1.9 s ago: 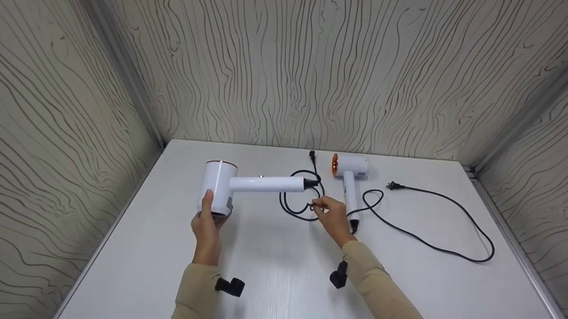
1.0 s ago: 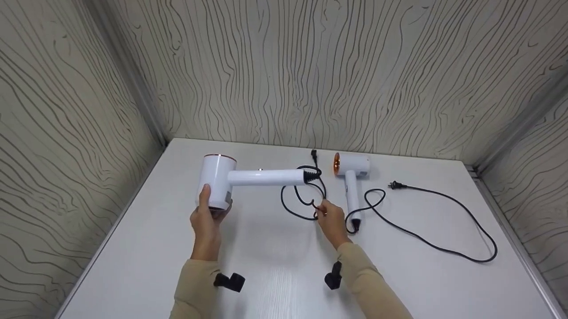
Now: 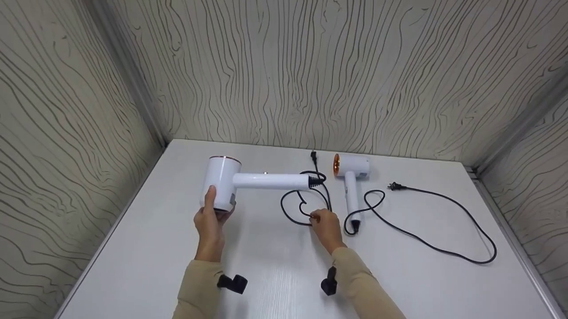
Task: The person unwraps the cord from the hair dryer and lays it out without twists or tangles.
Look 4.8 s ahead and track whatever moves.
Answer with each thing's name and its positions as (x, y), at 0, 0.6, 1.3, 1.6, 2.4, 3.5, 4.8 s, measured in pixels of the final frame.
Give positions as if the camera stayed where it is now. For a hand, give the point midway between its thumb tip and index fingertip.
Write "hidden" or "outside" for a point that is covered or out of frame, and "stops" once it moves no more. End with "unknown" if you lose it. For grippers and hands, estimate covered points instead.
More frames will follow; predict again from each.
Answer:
white hair dryer: (240, 181) (244, 180) (245, 182) (248, 186) (239, 189) (226, 191) (215, 202)
black power cord: (304, 211) (302, 211) (300, 207) (306, 211) (318, 206) (325, 203) (323, 203)
left hand: (221, 198) (225, 196) (227, 199) (229, 200) (219, 202) (208, 206) (197, 218)
right hand: (317, 226) (314, 216) (307, 210) (314, 207) (325, 197) (354, 190) (356, 202)

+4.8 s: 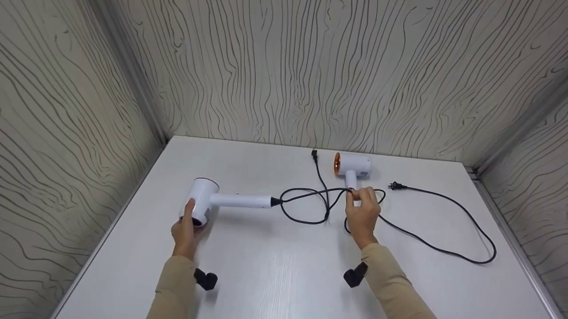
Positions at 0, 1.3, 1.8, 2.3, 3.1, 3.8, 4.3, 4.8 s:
black power cord: (325, 202) (323, 202) (321, 203) (318, 207) (316, 206) stops
left hand: (198, 215) (197, 218) (197, 218) (195, 216) (196, 219) (219, 232) (250, 227) (256, 223)
right hand: (357, 201) (336, 203) (330, 207) (327, 211) (330, 212) (332, 211) (331, 215) (328, 215)

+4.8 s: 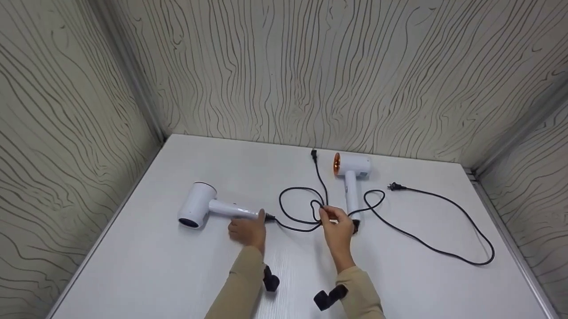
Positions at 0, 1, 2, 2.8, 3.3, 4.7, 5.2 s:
white hair dryer: (214, 206) (216, 196) (230, 175) (230, 173) (228, 168) stops
black power cord: (313, 206) (308, 208) (294, 214) (291, 216) (291, 218) (296, 218) (297, 219)
left hand: (255, 223) (253, 217) (247, 208) (242, 221) (227, 214) (260, 216) (288, 229)
right hand: (328, 216) (321, 218) (299, 230) (291, 236) (287, 236) (304, 228) (304, 226)

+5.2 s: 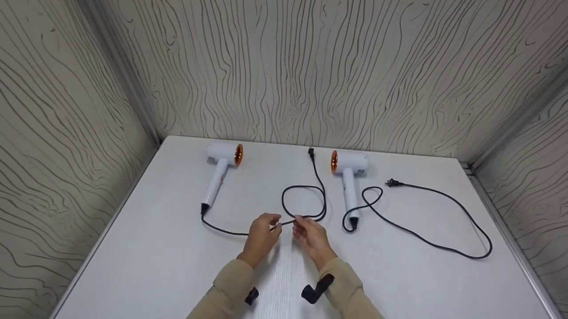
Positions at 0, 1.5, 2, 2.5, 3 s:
black power cord: (296, 218) (287, 190) (287, 189) (293, 189) hidden
left hand: (288, 228) (264, 208) (245, 211) (255, 213) unknown
right hand: (303, 225) (315, 241) (319, 245) (317, 248) unknown

